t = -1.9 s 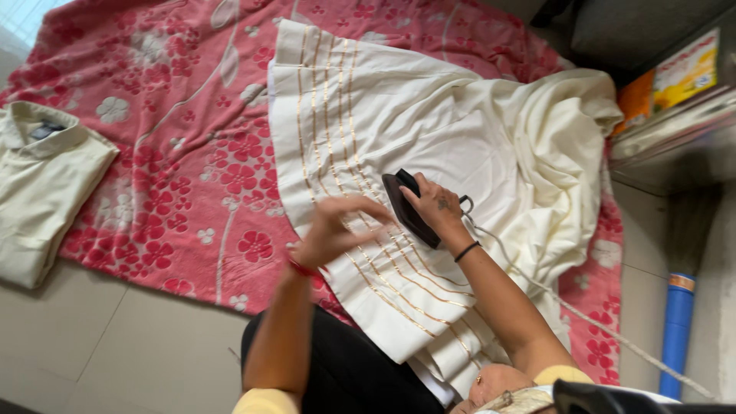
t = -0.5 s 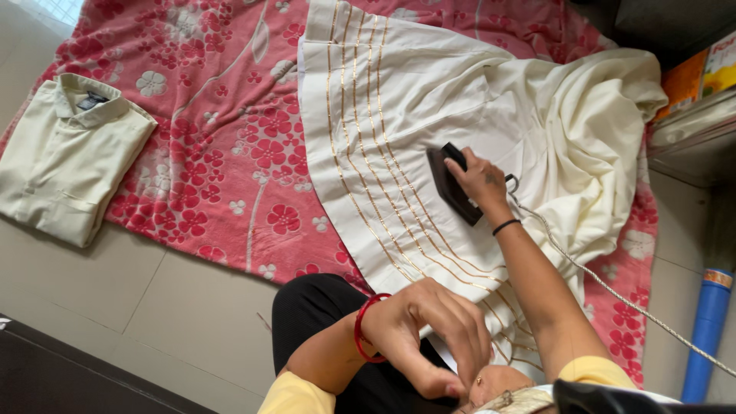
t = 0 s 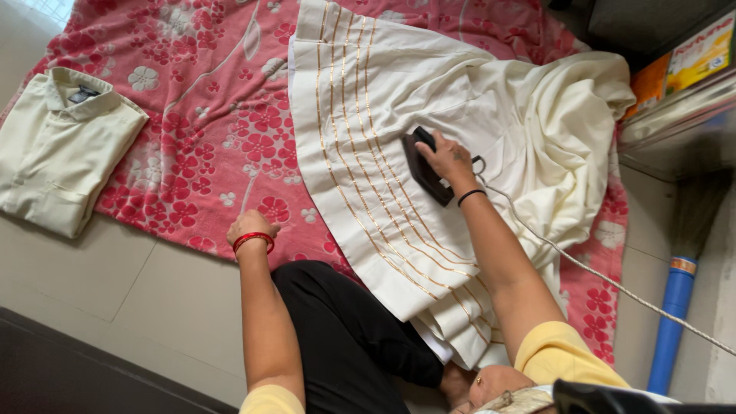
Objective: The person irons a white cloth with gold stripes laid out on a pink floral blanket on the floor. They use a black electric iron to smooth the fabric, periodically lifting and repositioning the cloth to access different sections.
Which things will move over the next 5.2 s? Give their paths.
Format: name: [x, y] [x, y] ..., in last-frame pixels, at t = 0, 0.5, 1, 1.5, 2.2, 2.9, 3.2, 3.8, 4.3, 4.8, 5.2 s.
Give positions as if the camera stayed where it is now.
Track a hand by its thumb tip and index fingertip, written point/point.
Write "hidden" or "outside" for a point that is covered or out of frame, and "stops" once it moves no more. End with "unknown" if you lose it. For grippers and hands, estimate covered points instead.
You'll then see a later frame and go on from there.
black electric iron: [427, 166] [438, 235] [403, 198] [387, 173] [439, 212] [459, 249] [462, 252] [466, 250] [477, 246] [474, 250] [471, 251]
left hand: [279, 224]/[258, 223] [304, 183]/[262, 159] [302, 144]/[288, 143] [325, 166]/[319, 174] [311, 185]/[311, 167] [313, 186]/[311, 168] [314, 188]/[312, 168] [315, 188]/[312, 169] [314, 189]/[311, 171] [314, 189]/[312, 171] [387, 300]/[390, 285]
right hand: [417, 144]/[433, 133] [424, 219]/[439, 213] [392, 180]/[409, 178] [374, 153]/[390, 149] [432, 190]/[447, 195] [447, 242]/[459, 232] [452, 252]/[465, 240] [456, 241]/[468, 230] [461, 251]/[480, 242] stops

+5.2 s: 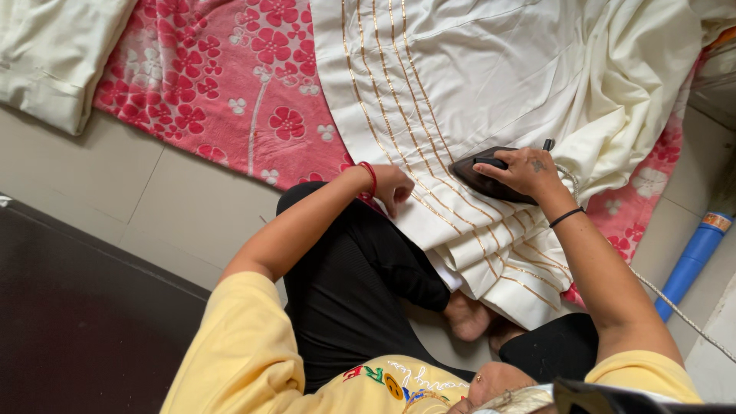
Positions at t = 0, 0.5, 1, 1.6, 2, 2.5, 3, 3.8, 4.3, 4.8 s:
black electric iron: [493, 175] [496, 170] [493, 168] [484, 165] [482, 166] [477, 161] [470, 156] [476, 157] [467, 153] [460, 147]
left hand: [394, 217]/[399, 201] [298, 177]/[288, 191] [361, 98]/[357, 60] [328, 30]/[345, 36] [330, 25]/[345, 35] [332, 23]/[334, 23] [332, 22]/[333, 20] [346, 18]/[347, 21] [350, 17]/[351, 23] [350, 17]/[353, 25]
right hand: [477, 172]/[503, 169] [476, 164]/[497, 161] [475, 160]/[502, 161] [468, 153]/[495, 158] [466, 149]/[487, 150] [462, 141]/[486, 152] [457, 130]/[482, 144] [461, 132]/[484, 146] [455, 126]/[479, 140] [448, 115]/[471, 135]

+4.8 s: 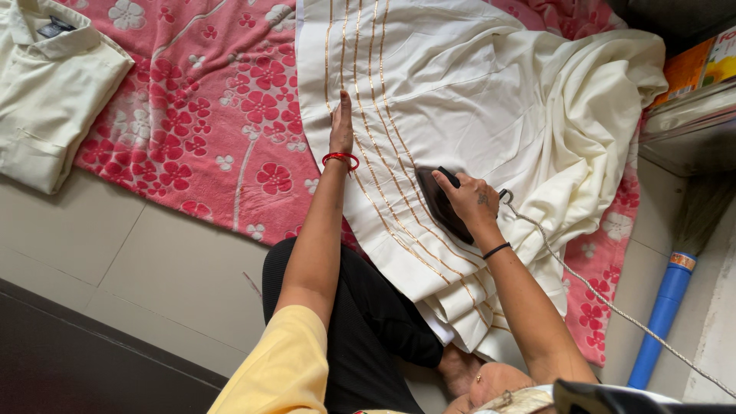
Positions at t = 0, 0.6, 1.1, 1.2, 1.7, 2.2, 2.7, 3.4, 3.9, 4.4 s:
black electric iron: [446, 204] [433, 186] [419, 146] [417, 138] [418, 130] [425, 201] [394, 154] [397, 190] [374, 175] [363, 147]
left hand: [342, 96]/[343, 99] [341, 95]/[341, 98] [362, 102]/[342, 99] [363, 105]/[343, 98] [363, 112]/[343, 99] [356, 112]/[341, 98] [312, 105]/[295, 98] [316, 144]/[291, 109] [314, 144]/[287, 107] [313, 154]/[290, 114]
right hand: [434, 177]/[455, 192] [419, 156]/[439, 175] [406, 114]/[426, 131] [403, 105]/[426, 121] [400, 94]/[421, 119] [411, 177]/[429, 191] [381, 120]/[398, 140] [389, 152]/[397, 177] [363, 138]/[374, 165] [350, 104]/[358, 132]

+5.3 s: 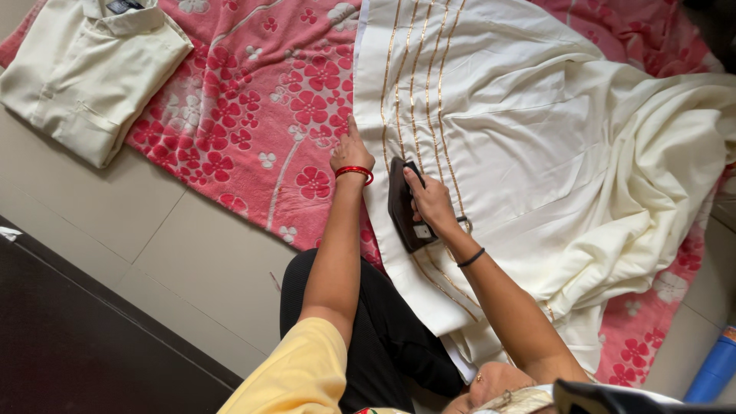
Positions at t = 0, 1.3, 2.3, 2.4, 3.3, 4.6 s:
black electric iron: [411, 205] [388, 199] [403, 167] [404, 159] [427, 138] [455, 206]
left hand: [362, 156]/[346, 114] [357, 100]/[342, 92] [361, 99]/[353, 95] [361, 99]/[354, 96] [367, 104]/[361, 103] [368, 132]/[362, 123]
right hand: [406, 169]/[408, 194] [376, 162]/[385, 185] [394, 126]/[406, 153] [394, 118]/[405, 143] [420, 95]/[430, 128] [445, 171]/[457, 197]

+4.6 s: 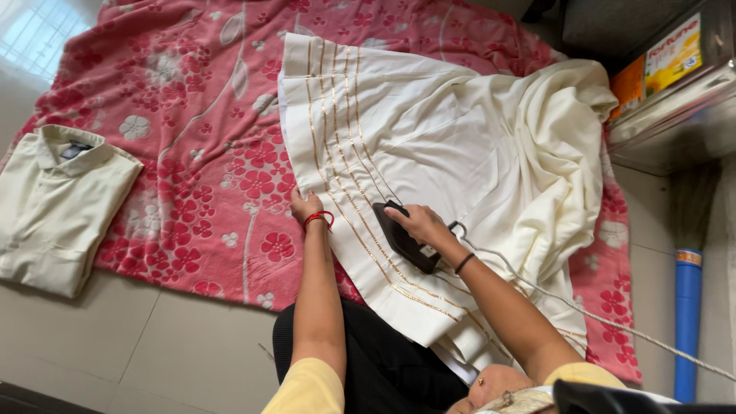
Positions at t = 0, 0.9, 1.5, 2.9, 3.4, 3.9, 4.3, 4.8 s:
black electric iron: [406, 236] [416, 235] [435, 222] [476, 260] [470, 261] [471, 261] [469, 263] [461, 260]
right hand: [385, 208]/[405, 227] [401, 210]/[416, 228] [433, 191]/[440, 216] [451, 252]/[466, 246] [447, 245]/[465, 247] [449, 247]/[468, 245] [448, 249]/[468, 244] [442, 244]/[462, 255]

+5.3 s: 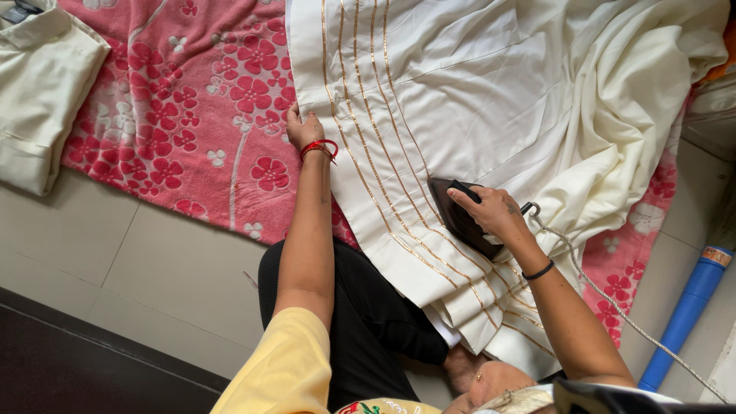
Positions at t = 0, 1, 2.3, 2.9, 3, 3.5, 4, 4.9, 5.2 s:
black electric iron: [466, 216] [456, 206] [439, 183] [432, 174] [430, 172] [423, 158] [414, 147] [420, 135] [443, 198]
right hand: [449, 191]/[468, 213] [443, 176]/[459, 203] [425, 148]/[443, 176] [417, 136]/[436, 166] [415, 134]/[433, 164] [407, 117]/[425, 147] [399, 103]/[420, 136] [407, 90]/[423, 121] [433, 162]/[448, 188]

